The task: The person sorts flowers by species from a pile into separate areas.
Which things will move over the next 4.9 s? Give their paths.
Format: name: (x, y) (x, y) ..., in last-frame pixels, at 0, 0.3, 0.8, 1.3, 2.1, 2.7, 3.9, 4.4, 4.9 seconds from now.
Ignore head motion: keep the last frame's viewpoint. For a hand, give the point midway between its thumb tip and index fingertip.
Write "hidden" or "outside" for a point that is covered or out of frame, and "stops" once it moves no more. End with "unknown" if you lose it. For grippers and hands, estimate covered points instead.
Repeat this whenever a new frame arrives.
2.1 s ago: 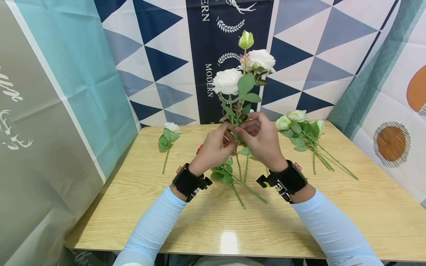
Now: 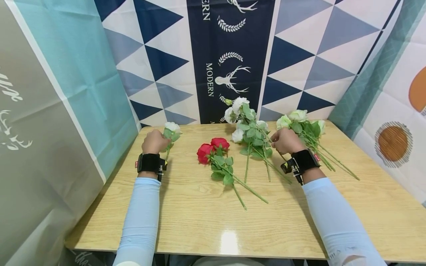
single white rose: (169, 138) (169, 138) (169, 138) (169, 139) (167, 135) (175, 115) (230, 118) (235, 114) (233, 119)
left hand: (173, 143) (173, 145) (171, 150) (172, 154) (171, 152) (179, 137) (242, 148) (243, 144) (241, 142)
right hand: (279, 144) (280, 147) (280, 153) (278, 149) (275, 138) (267, 133) (241, 136) (242, 131) (242, 133)

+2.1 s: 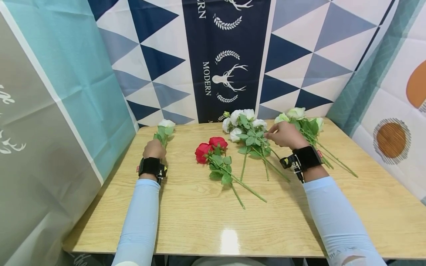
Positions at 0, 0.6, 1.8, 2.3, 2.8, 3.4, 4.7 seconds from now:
single white rose: (163, 135) (170, 115) (226, 117) (231, 113) (229, 118) (231, 109) (257, 127)
left hand: (169, 152) (176, 137) (240, 148) (241, 143) (239, 141) (242, 139) (234, 133)
right hand: (273, 136) (265, 131) (239, 135) (240, 130) (239, 132) (241, 126) (265, 134)

